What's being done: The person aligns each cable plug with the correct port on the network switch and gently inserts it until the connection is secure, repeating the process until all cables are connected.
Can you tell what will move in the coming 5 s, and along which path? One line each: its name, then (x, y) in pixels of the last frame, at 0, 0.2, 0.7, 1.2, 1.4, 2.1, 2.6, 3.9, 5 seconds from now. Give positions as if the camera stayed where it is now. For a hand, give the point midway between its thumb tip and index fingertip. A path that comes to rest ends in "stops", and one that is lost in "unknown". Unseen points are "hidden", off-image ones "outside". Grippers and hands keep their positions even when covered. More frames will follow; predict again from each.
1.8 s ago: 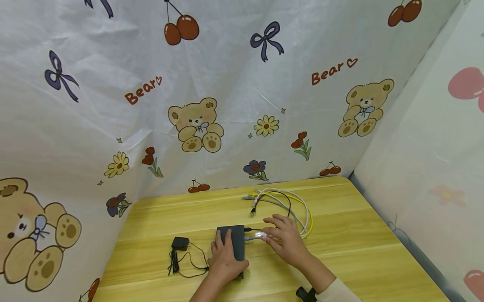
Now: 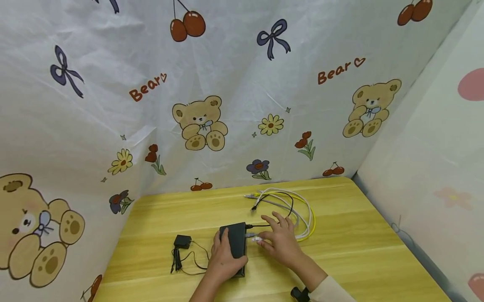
right hand: (261, 242) (260, 243) (259, 244) (258, 245) (258, 246) (255, 247) (253, 248) stops

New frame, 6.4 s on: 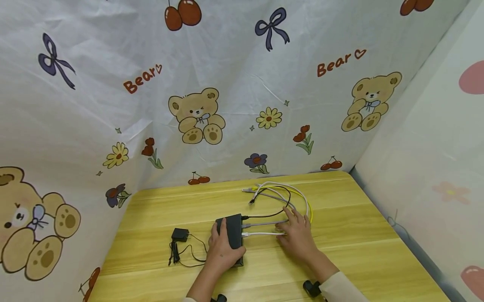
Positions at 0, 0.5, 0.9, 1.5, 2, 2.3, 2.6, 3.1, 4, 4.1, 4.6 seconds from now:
yellow ethernet cable: (310, 207) (310, 207) (309, 207) (309, 206) (310, 206) (309, 206) (308, 206) (306, 207) (304, 209) (305, 210) (298, 210)
right hand: (280, 233) (284, 235) (284, 237) (290, 235) (288, 241) (286, 239) (285, 235) (283, 245) (280, 246) (280, 244) (284, 242)

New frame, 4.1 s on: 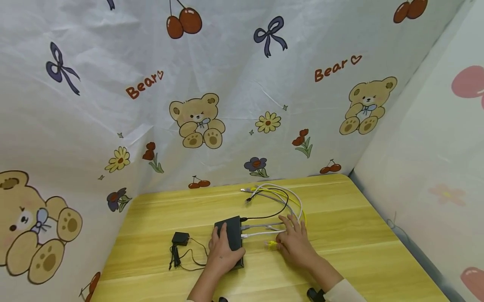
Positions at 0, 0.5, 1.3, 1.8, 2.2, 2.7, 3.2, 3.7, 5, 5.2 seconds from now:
yellow ethernet cable: (304, 212) (298, 212) (294, 208) (292, 207) (292, 206) (292, 206) (291, 207) (291, 208) (295, 212) (295, 212)
right hand: (280, 247) (284, 244) (278, 231) (279, 229) (283, 225) (283, 227) (279, 231) (274, 235) (267, 242) (265, 244)

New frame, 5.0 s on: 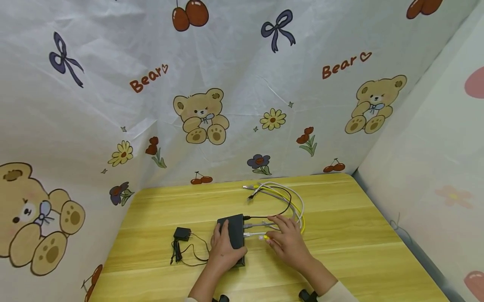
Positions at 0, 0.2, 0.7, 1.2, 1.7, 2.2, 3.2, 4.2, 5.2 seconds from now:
right hand: (269, 240) (267, 242) (265, 243) (260, 245) (257, 246) (254, 246) (252, 248) (252, 249) (260, 260)

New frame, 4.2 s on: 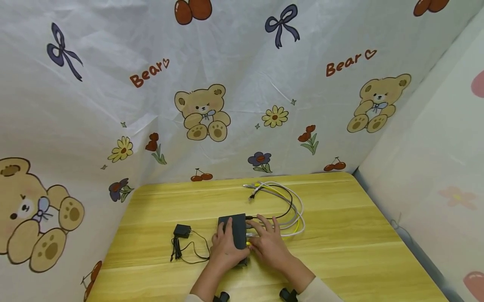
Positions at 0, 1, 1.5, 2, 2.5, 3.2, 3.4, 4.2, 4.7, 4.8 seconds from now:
yellow ethernet cable: (296, 213) (298, 224) stops
gray ethernet cable with white plug: (292, 207) (292, 207) (292, 207) (293, 207) (292, 207) (294, 212) (294, 212) (296, 216) stops
right hand: (252, 247) (260, 259) (261, 246) (265, 233) (265, 232) (266, 247) (268, 250) (262, 252) (257, 254) (256, 255)

